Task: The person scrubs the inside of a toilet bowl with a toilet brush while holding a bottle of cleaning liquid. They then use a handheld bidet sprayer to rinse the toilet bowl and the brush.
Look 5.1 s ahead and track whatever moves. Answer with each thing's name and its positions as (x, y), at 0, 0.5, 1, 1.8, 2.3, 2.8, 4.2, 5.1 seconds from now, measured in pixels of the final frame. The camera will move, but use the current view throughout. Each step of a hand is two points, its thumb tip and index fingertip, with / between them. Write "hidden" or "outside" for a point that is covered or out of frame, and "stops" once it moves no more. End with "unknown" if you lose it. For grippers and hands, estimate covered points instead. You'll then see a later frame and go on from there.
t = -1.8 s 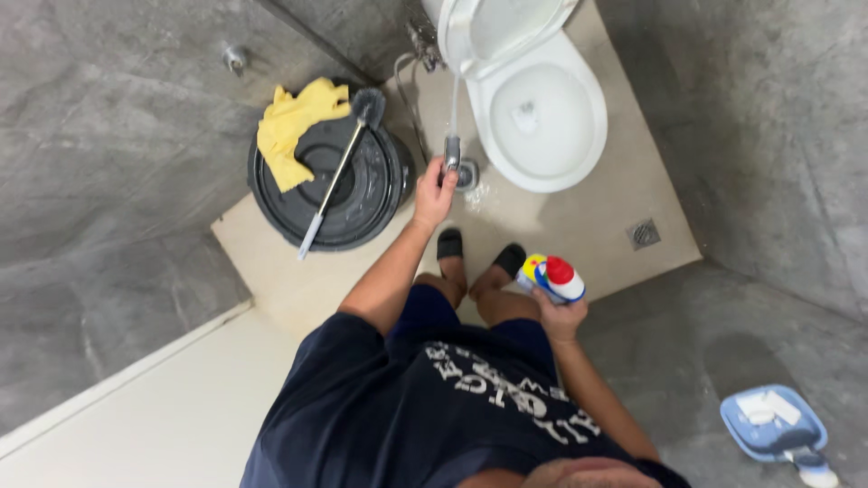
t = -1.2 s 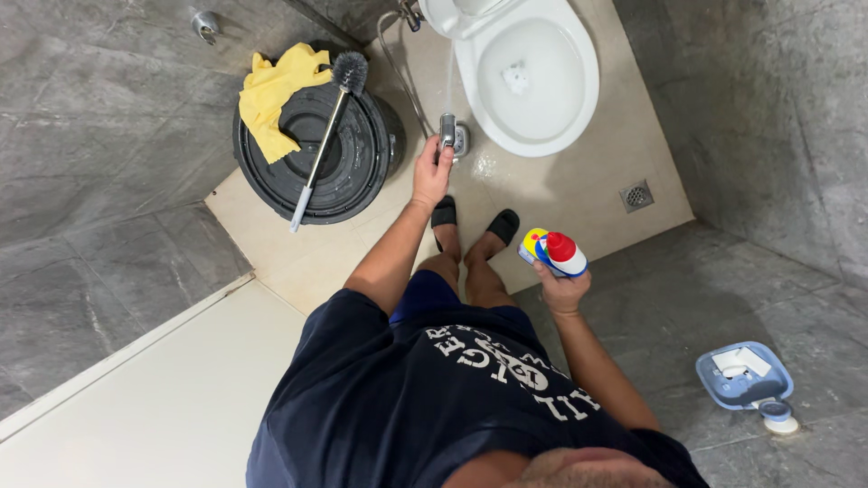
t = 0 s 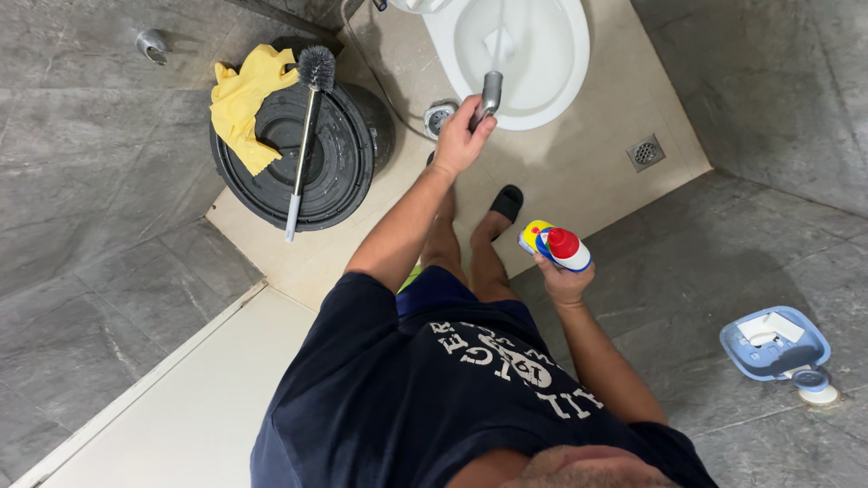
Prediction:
chrome handheld bidet sprayer: (488, 99) (483, 53) (468, 56) (431, 105) (438, 118) (458, 135) (441, 100) (526, 83)
left hand: (491, 122)/(483, 102) (494, 80)/(481, 56) (474, 80)/(462, 57) (442, 113)/(438, 111) (438, 119)/(438, 134) (459, 140)/(456, 153) (447, 112)/(442, 112) (526, 96)/(515, 96)

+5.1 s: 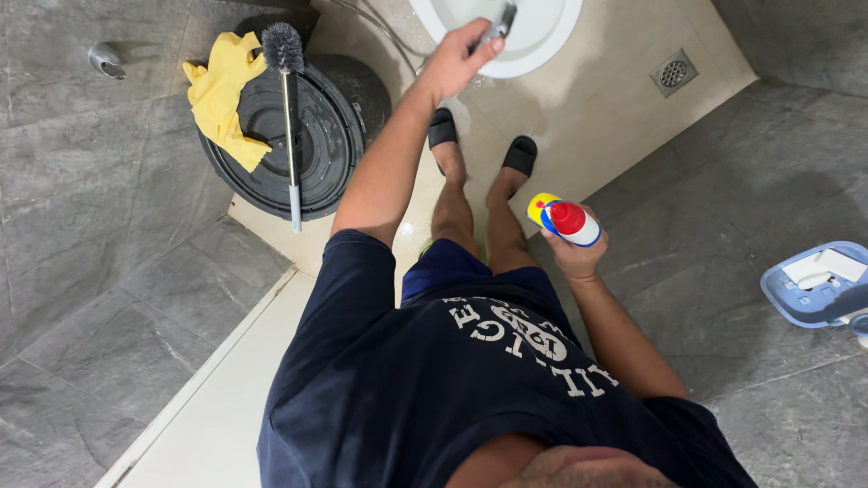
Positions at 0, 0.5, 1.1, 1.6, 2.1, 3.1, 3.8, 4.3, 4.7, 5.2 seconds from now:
chrome handheld bidet sprayer: (499, 27) (508, 42) (519, 79) (519, 100) (497, 74) (502, 112) (427, 79) (400, 83) (466, 118) (453, 98)
left hand: (500, 44)/(490, 45) (510, 57)/(501, 58) (521, 96)/(510, 94) (522, 119)/(513, 105) (507, 95)/(496, 77) (507, 121)/(499, 120) (435, 91)/(420, 74) (414, 97)/(403, 84) (465, 121)/(463, 122) (455, 106)/(451, 102)

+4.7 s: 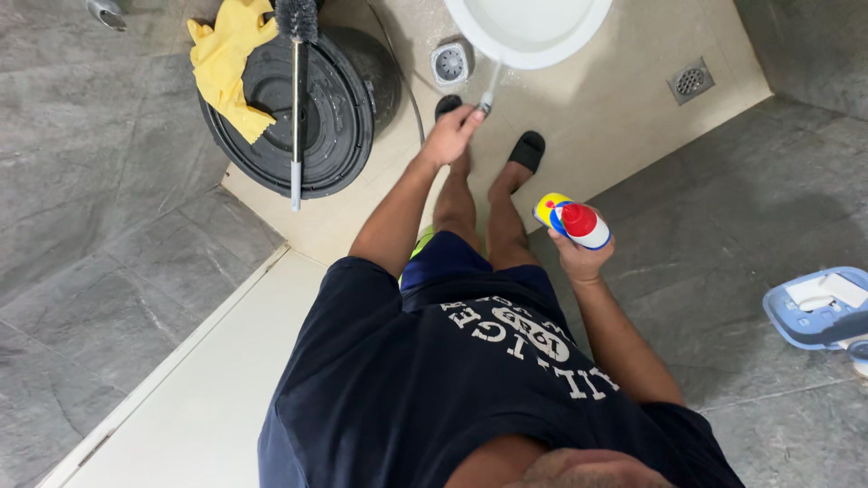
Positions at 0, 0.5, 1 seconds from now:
chrome handheld bidet sprayer: (481, 108) (469, 87) (437, 60)
left hand: (480, 111)/(478, 112) (471, 95)/(468, 91) (435, 69)/(432, 64)

